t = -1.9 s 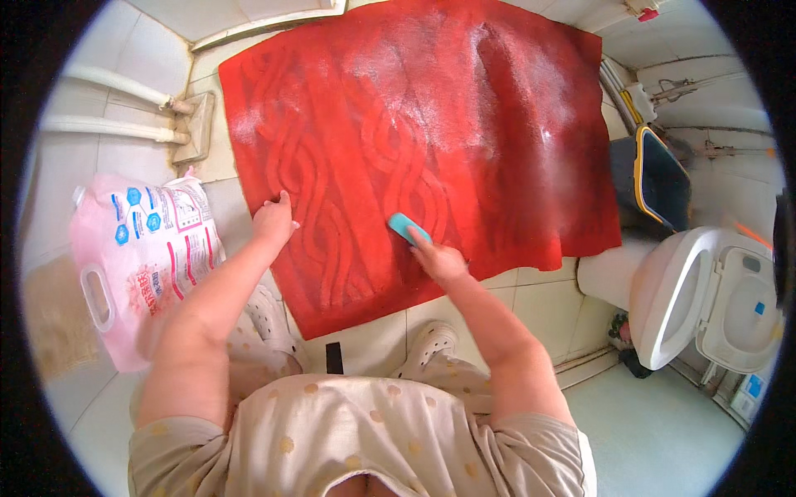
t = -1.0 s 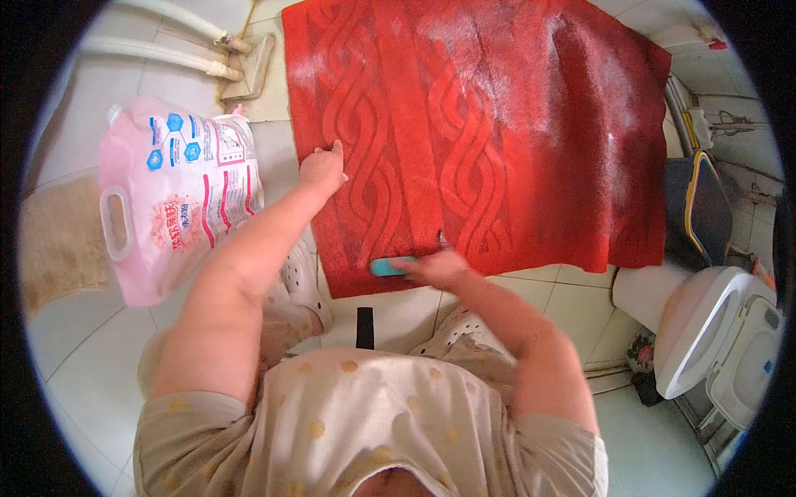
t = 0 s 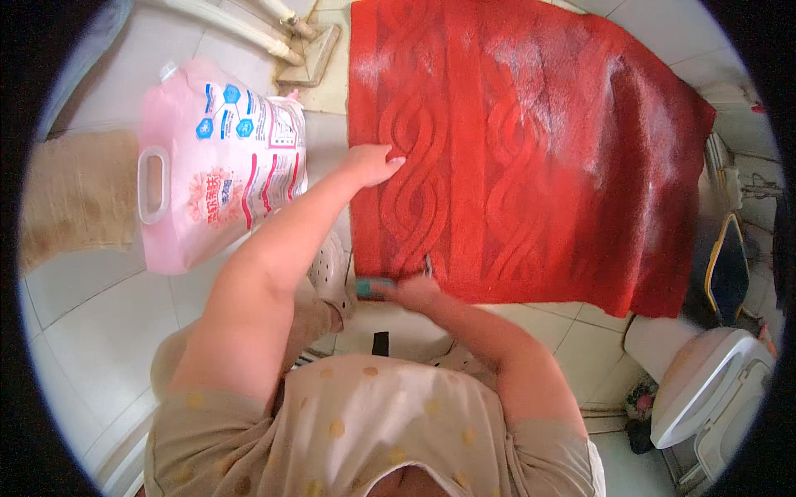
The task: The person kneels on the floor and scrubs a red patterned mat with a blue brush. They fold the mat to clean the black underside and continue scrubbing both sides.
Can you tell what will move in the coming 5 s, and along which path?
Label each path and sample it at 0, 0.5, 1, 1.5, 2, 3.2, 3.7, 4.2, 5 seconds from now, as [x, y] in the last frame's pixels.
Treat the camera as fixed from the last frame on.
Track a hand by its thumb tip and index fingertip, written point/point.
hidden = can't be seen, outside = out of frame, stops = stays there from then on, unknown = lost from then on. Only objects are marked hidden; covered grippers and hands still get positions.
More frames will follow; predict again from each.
blue scrub brush: [374, 288] [454, 121] [452, 181] [378, 132] [373, 35] [425, 13] [433, 14] [447, 46] [480, 31]
left hand: [404, 162]/[388, 147] [362, 140]/[366, 146] [458, 200]/[453, 199] [386, 163]/[367, 133] [377, 48]/[365, 30] [434, 31]/[419, 15] [446, 30]/[430, 11] [449, 60]/[443, 35] [487, 51]/[476, 26]
right hand: [380, 291]/[393, 283] [460, 144]/[461, 120] [462, 207]/[467, 186] [504, 174]/[518, 149] [502, 180]/[515, 155] stops

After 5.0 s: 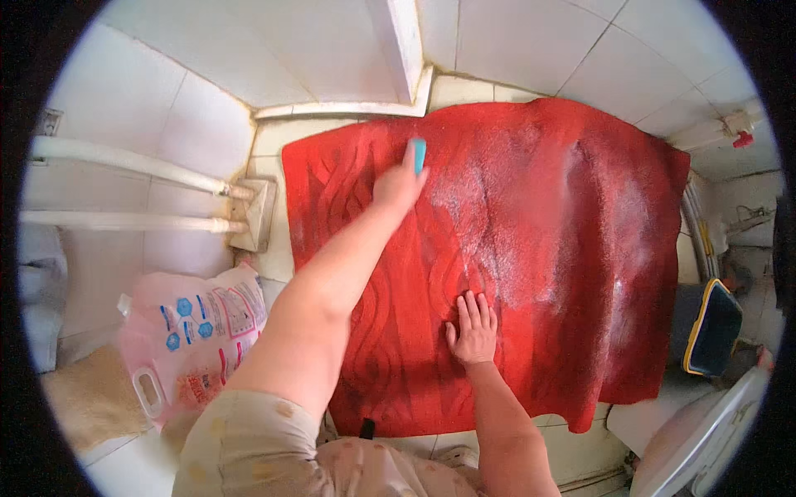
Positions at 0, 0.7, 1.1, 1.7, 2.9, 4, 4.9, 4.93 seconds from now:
blue scrub brush: [418, 157] [460, 263] [449, 163] [298, 170] [304, 153] [377, 232] [381, 176] [390, 198]
left hand: [427, 181]/[413, 151] [454, 277]/[461, 244] [456, 193]/[449, 167] [311, 183]/[293, 165] [318, 162]/[302, 146] [373, 247]/[372, 211] [387, 192]/[370, 166] [397, 211]/[381, 182]

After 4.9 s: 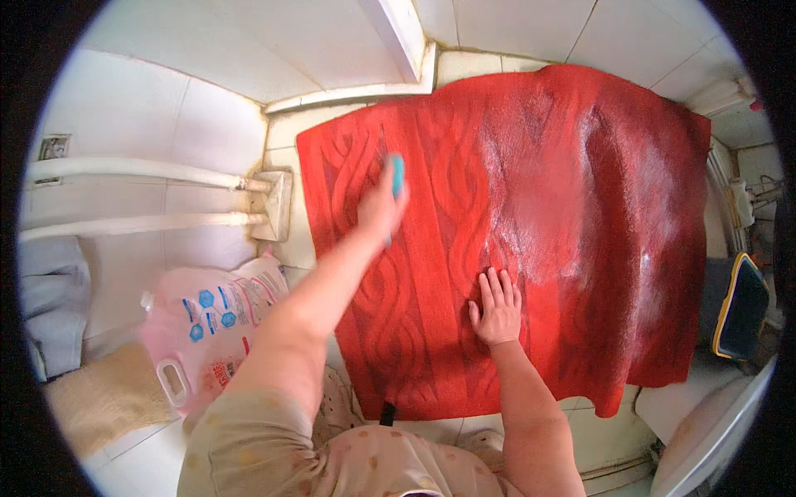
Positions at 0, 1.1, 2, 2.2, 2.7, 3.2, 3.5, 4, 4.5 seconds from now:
blue scrub brush: [397, 176] [397, 215] [409, 310] stops
left hand: [406, 190]/[388, 162] [398, 236]/[396, 199] [384, 166]/[382, 162] [382, 166]/[381, 162] [364, 153]/[364, 154] [454, 347]/[456, 346] [482, 379]/[486, 380] [486, 406]/[491, 405] [497, 405]/[501, 399]
right hand: [475, 303]/[485, 274] [479, 302]/[489, 272] [474, 301]/[483, 272] [475, 302]/[485, 272] [472, 301]/[482, 271] [472, 326]/[476, 299] [487, 382]/[487, 372] [496, 411]/[499, 408] [548, 422]/[541, 423]

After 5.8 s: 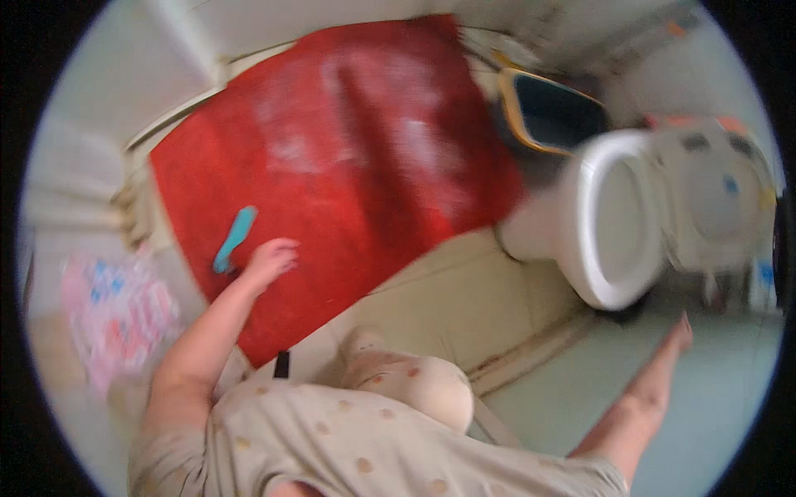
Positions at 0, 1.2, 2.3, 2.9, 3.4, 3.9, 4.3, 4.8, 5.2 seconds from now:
blue scrub brush: [236, 236] [333, 261] [398, 257] [357, 266] [337, 217] [286, 91] [274, 115] [304, 144] [309, 138]
left hand: [289, 253]/[294, 245] [251, 280]/[241, 265] [253, 301]/[235, 270] [243, 223]/[224, 205] [250, 203]/[228, 186] unknown
right hand: [679, 311]/[680, 313] [338, 281]/[351, 284] [395, 278]/[410, 288] [382, 283]/[373, 261] [376, 249]/[362, 232] [287, 109]/[290, 100] [283, 129]/[284, 116] [328, 166]/[319, 150] [331, 163]/[323, 143]

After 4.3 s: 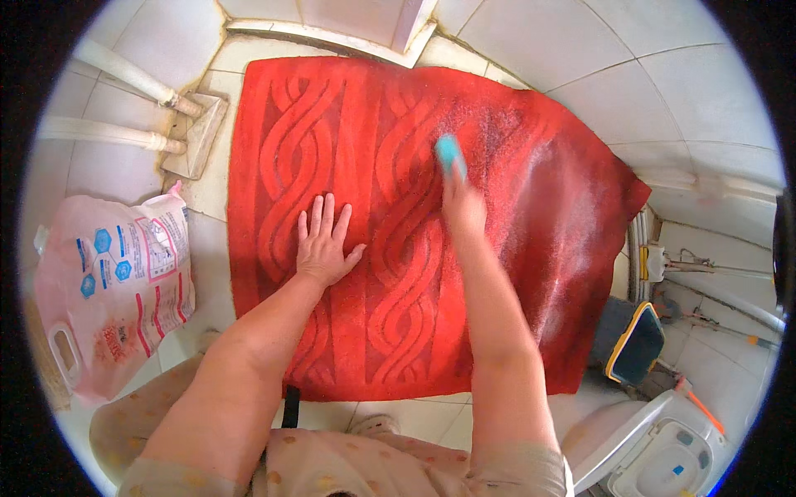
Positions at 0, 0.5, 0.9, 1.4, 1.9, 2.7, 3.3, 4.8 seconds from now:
blue scrub brush: [450, 158] [468, 241] [473, 232] [503, 182] [525, 191] [493, 323] [479, 320] [448, 185]
right hand: [449, 184]/[457, 165] [464, 264]/[468, 241] [468, 259]/[477, 236] [489, 214]/[501, 195] [508, 217]/[522, 203] [481, 331]/[498, 315] [472, 328]/[486, 311] [443, 220]/[451, 198]

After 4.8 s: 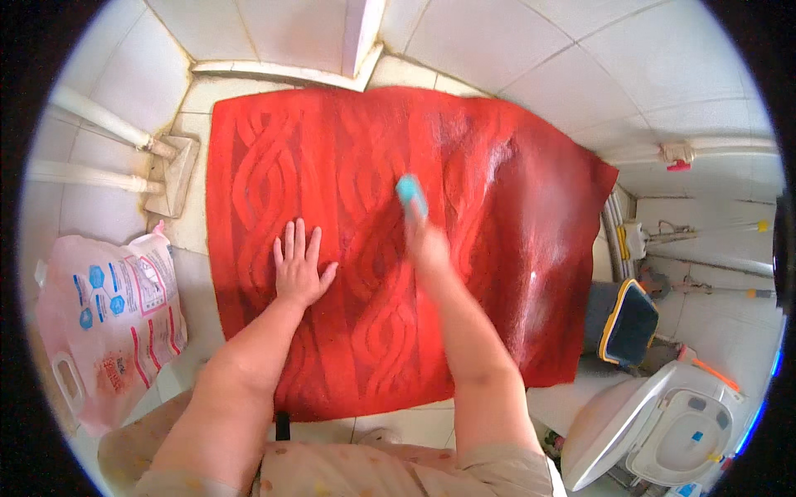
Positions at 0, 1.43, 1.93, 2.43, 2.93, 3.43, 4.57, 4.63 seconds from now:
blue scrub brush: [412, 198] [302, 101] [381, 136] [399, 97] [413, 95] [428, 164] [459, 262] [461, 268]
right hand: [411, 232]/[416, 210] [313, 120]/[312, 105] [374, 159]/[382, 144] [390, 108]/[401, 96] [411, 107]/[419, 102] [420, 186]/[434, 163] [452, 277]/[466, 254] [453, 292]/[468, 268]

